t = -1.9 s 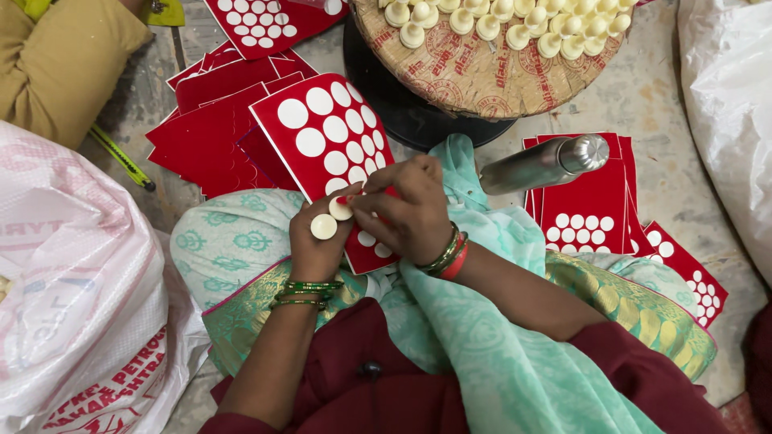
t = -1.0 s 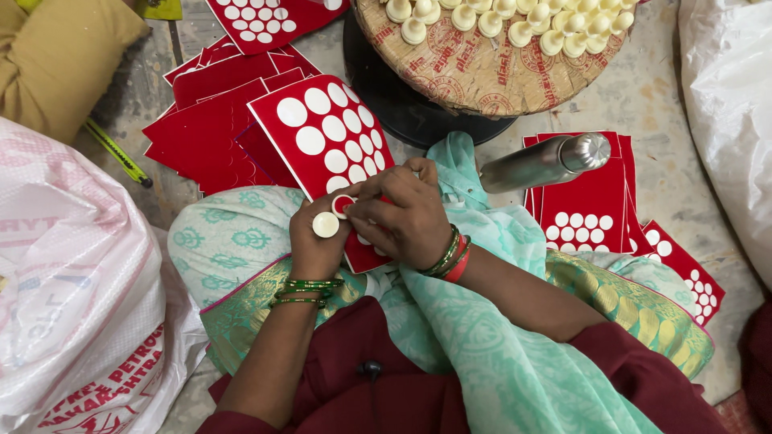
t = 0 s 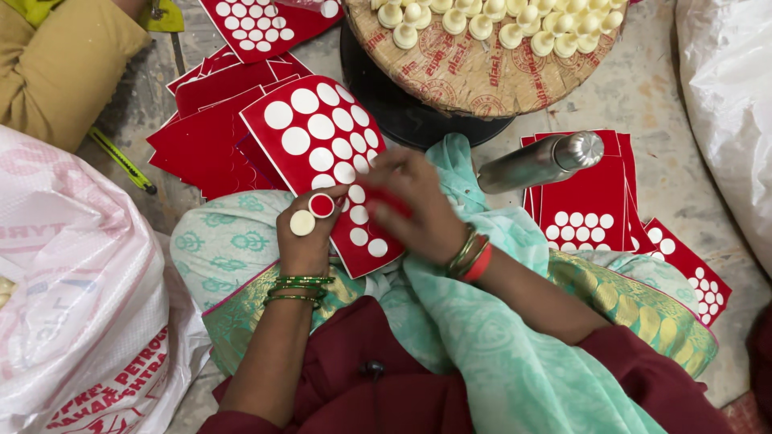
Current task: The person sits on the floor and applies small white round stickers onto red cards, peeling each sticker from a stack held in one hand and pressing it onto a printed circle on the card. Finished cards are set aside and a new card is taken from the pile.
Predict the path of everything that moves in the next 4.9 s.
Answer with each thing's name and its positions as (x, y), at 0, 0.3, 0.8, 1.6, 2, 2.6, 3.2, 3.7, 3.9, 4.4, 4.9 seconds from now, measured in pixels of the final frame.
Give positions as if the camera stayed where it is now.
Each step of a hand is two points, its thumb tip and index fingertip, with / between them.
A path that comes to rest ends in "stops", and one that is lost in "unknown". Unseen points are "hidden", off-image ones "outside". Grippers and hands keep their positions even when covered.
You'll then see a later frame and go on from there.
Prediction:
red sticker sheet with white circles: (330, 166) (338, 179) (331, 147) (313, 154) (319, 147) (322, 152) (323, 154) (338, 180) (349, 191) (351, 185) (375, 206)
pair of cream chess pawns: (311, 215) (305, 219) (327, 230) (335, 231) (345, 228) (345, 231) (346, 228) (228, 258) outside hidden hidden
round red felt sticker: (321, 206) (316, 210) (340, 229) (348, 231) hidden hidden (360, 226) (247, 253) hidden hidden hidden
round red felt sticker: hidden hidden hidden hidden (333, 227) (335, 230) (337, 228) (210, 263) hidden hidden hidden
left hand: (338, 207)/(338, 191) (338, 203)/(326, 205) (354, 216)/(332, 226) (357, 218)/(338, 225) (359, 219)/(342, 222) (355, 226)/(342, 222) (359, 216)/(344, 220) (237, 225)/(236, 228) outside/(7, 227) (309, 205)/(244, 163) (338, 224)/(338, 206)
right hand: (375, 212)/(368, 177) (392, 186)/(401, 156) (386, 194)/(395, 161) (382, 207)/(375, 205) (351, 235)/(350, 228) (348, 246)/(342, 235) (382, 246)/(371, 231) (391, 201)/(382, 178) (387, 202)/(380, 182) (397, 194)/(390, 171) (502, 94)/(520, 62)

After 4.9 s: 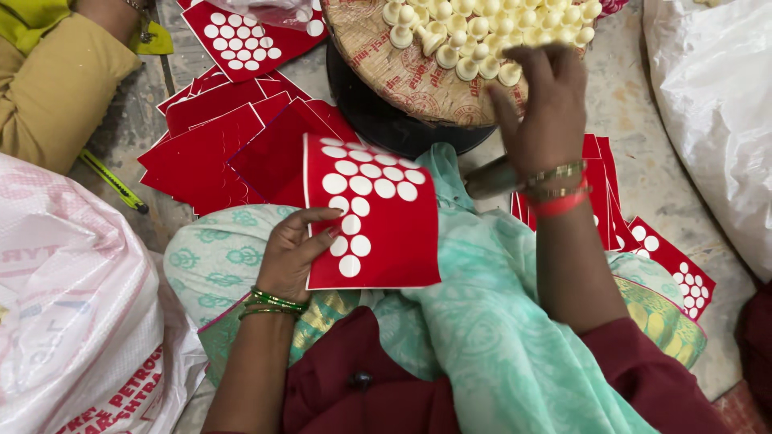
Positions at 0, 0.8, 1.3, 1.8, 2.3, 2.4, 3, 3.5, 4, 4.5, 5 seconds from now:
red sticker sheet with white circles: (369, 215) (317, 157) (293, 135) (297, 147) (356, 223) (366, 229) (384, 220) (378, 215) (372, 243) (378, 244) (383, 202)
pair of cream chess pawns: (514, 70) (296, 227) (280, 224) (270, 236) (327, 255) (327, 257) (316, 236) (314, 233) (332, 240) (340, 249) (335, 238)
left hand: (333, 233)/(333, 216) (316, 246)/(311, 193) (279, 208)/(295, 198) (299, 212)/(281, 216) (361, 253)/(333, 247) (356, 257)/(337, 239) (352, 233)/(343, 222) (350, 225)/(338, 221) (357, 228)/(346, 228) (369, 238)/(357, 232) (359, 242)/(354, 226)
right hand: (487, 102)/(502, 71) (315, 224)/(309, 207) (311, 243)/(301, 219) (371, 178)/(369, 156) (390, 205)/(370, 185) (393, 204)/(378, 186) (389, 204)/(380, 145) (381, 215)/(374, 179) (369, 237)/(364, 221) (383, 218)/(376, 216) (356, 236)/(359, 234)

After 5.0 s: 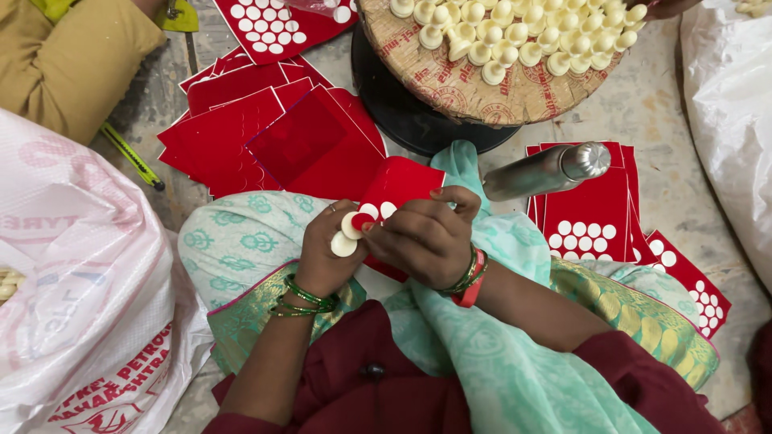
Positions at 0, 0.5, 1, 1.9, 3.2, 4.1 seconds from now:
red sticker sheet with white circles: (398, 199) (396, 193) (401, 206) (397, 219) (391, 256) (390, 261)
round red felt sticker: (362, 222) (355, 222) (359, 235) (341, 224) (338, 223) (344, 226)
right hand: (370, 233)/(374, 231) (362, 238)/(361, 236) (371, 243)/(355, 221) (426, 178)/(431, 147) (394, 239)/(375, 212) (390, 240)/(376, 222)

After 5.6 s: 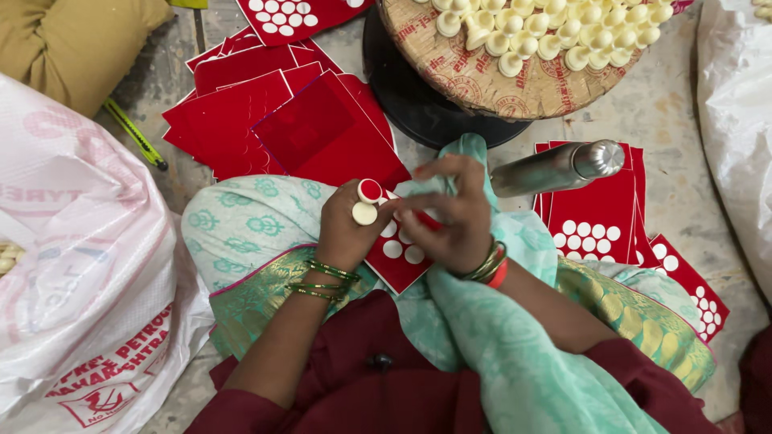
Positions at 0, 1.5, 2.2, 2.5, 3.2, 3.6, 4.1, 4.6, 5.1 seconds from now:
red sticker sheet with white circles: (401, 245) (392, 248) (403, 237) (395, 237) (420, 210) (404, 191) (395, 167) (398, 127) (405, 185)
pair of cream chess pawns: (367, 203) (367, 210) (356, 216) (63, 215) hidden hidden hidden hidden hidden
pair of cream chess pawns: (517, 57) (517, 57) (517, 57) (517, 57) (517, 57) (502, 37) (464, 97) (339, 162) (358, 175)
round red felt sticker: (370, 189) (373, 197) (360, 204) hidden hidden hidden hidden hidden hidden
left hand: (394, 206)/(381, 200) (393, 216)/(383, 206) (393, 229)/(370, 214) (8, 180)/(43, 163) (412, 215)/(404, 148) (388, 195)/(381, 165) (391, 195)/(387, 163) (359, 158)/(383, 144) (374, 178)/(384, 149)
right hand: (409, 213)/(407, 202) (379, 236)/(371, 222) (412, 198)/(412, 168) (420, 205)/(416, 173) (466, 159)/(487, 122) (494, 37)/(507, 12) (479, 110)/(497, 94) (371, 185)/(369, 168) (407, 134)/(403, 93)

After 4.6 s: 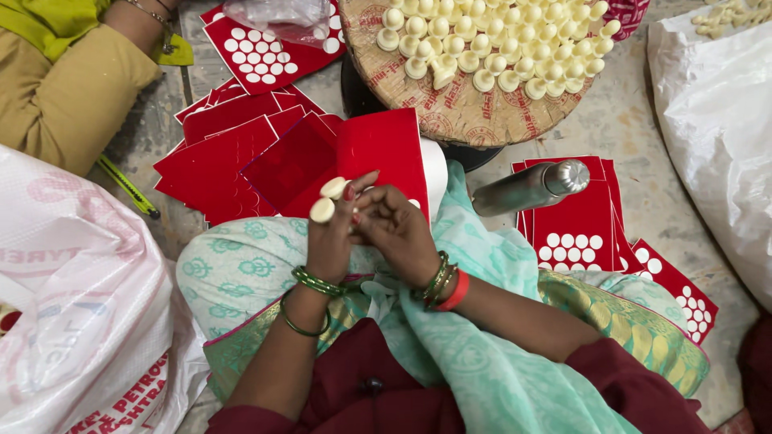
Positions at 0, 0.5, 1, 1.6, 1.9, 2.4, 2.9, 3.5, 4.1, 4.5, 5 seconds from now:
red sticker sheet with white circles: (381, 163) (393, 217) (390, 242) (388, 221) (389, 245) (386, 242) (387, 245) (392, 231) (389, 228) (389, 228) (398, 230)
pair of cream chess pawns: (328, 199) (347, 210) (355, 216) (344, 221) (342, 234) (349, 225) (352, 230) (353, 226) (355, 224) (353, 225) (361, 239)
round red felt sticker: hidden hidden hidden hidden hidden hidden hidden (406, 188) (366, 213) (364, 215) (372, 230)
left hand: (346, 195)/(369, 179) (362, 213)/(369, 185) (370, 216)/(362, 196) (370, 213)/(359, 203) (373, 219)/(358, 216) (369, 216)/(356, 210) (370, 221)/(356, 215) (374, 220)/(362, 215) (375, 217)/(363, 213) (373, 217)/(361, 214) (380, 229)/(365, 223)
right hand: (360, 220)/(357, 204) (390, 170)/(383, 133) (377, 227)/(372, 199) (376, 227)/(390, 165) (375, 238)/(371, 189) (372, 230)/(382, 192) (380, 225)/(379, 205) (414, 195)/(412, 186) (374, 227)/(374, 224) (376, 231)/(368, 221) (405, 201)/(410, 167)

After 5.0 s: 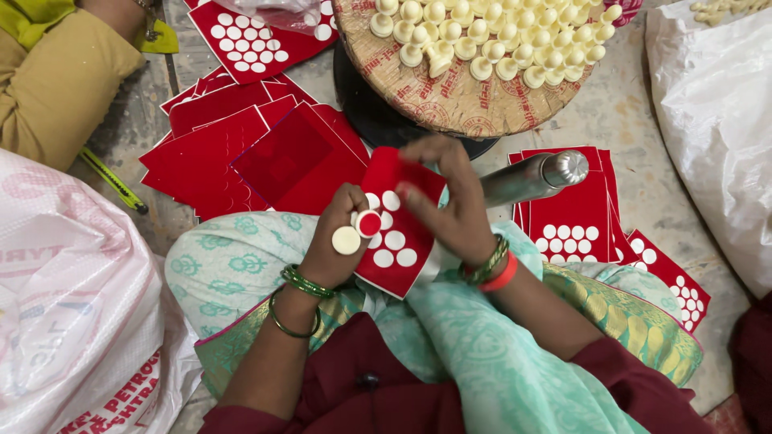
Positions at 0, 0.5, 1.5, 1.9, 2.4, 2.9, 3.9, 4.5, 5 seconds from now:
red sticker sheet with white circles: (396, 223) (393, 231) (400, 243) (392, 252) (389, 255) (383, 251) stops
pair of cream chess pawns: (357, 233) (346, 224) (347, 236) (343, 227) (347, 223) (339, 217) (351, 219) (362, 219) (362, 218)
round red felt sticker: hidden hidden hidden hidden hidden hidden (388, 194) (359, 214) (359, 216)
left hand: (377, 222)/(361, 216) (374, 212)/(354, 207) (377, 223)/(357, 218) (375, 217)/(353, 214) (375, 216)/(352, 214) (367, 207)/(350, 206) (372, 207)/(349, 213) stops
right hand: (403, 193)/(407, 158) (401, 169)/(402, 148) (396, 191)/(385, 170) (402, 181)/(392, 179) (387, 187)/(385, 178) (380, 214)/(375, 194) (396, 192)/(393, 191) (367, 220)/(373, 217) (367, 225)/(372, 222)

